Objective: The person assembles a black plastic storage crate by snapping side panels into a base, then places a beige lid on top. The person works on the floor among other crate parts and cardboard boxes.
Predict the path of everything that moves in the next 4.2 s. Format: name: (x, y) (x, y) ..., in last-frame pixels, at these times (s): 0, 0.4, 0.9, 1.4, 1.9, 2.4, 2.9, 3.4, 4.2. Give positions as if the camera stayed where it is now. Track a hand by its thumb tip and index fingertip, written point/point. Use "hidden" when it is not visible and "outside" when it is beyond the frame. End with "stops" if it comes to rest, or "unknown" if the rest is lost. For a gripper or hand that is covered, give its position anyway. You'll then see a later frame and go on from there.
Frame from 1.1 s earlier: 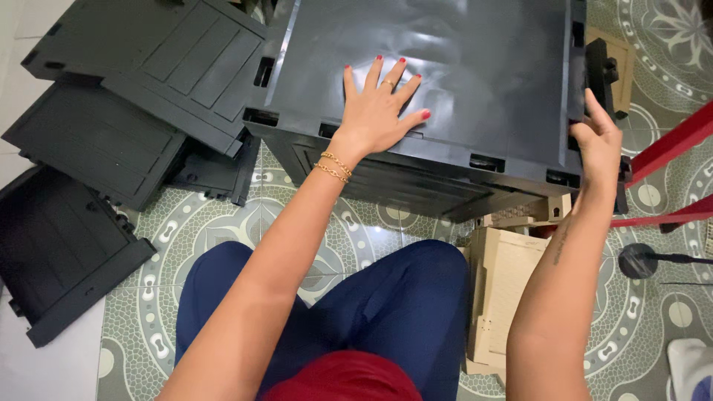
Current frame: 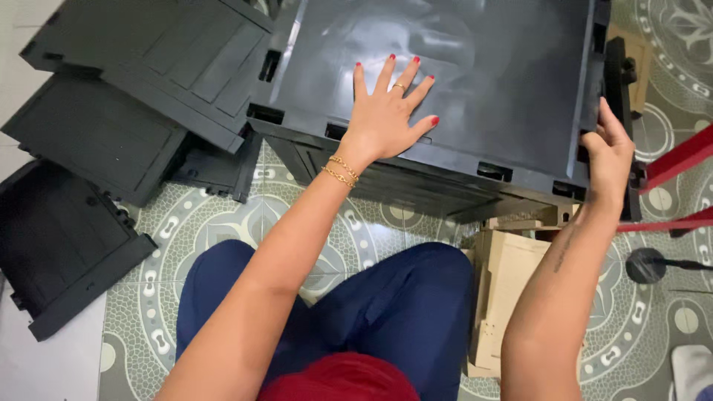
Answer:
left hand: (433, 122)/(429, 79) (433, 123)/(428, 79) (430, 122)/(425, 80) (427, 120)/(422, 78) (334, 60)/(328, 19) (339, 75)/(335, 41) (338, 75)/(334, 40) (342, 74)/(335, 39) (340, 79)/(332, 43)
right hand: (588, 141)/(600, 102) (594, 134)/(621, 97) (515, 126)/(557, 99) (453, 128)/(499, 93) (452, 129)/(499, 91) (442, 106)/(522, 45) (384, 121)/(443, 63) (458, 138)/(490, 111) (547, 180)/(562, 162)

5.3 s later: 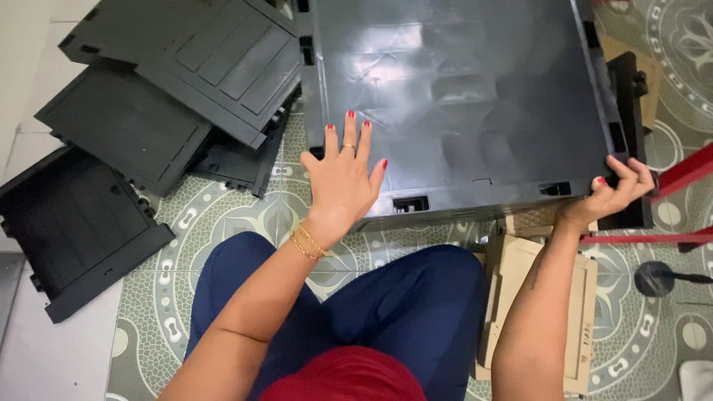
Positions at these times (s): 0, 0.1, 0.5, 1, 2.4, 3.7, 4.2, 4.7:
black plastic storage crate: (455, 95) (452, 99) (452, 102) (451, 111) (404, 95) (431, 97) stops
left hand: (378, 165)/(362, 125) (379, 174)/(362, 133) (370, 155)/(356, 129) (362, 133)/(353, 86) (374, 136)/(340, 100) (399, 190)/(397, 168) (420, 183)/(419, 162) (424, 199)/(426, 180)
right hand: (597, 179)/(606, 163) (598, 181)/(606, 164) (600, 182)/(637, 166) (599, 191)/(631, 171) (526, 75)/(578, 53) (551, 126)/(523, 123) (522, 112)/(550, 85) (504, 111)/(538, 97)

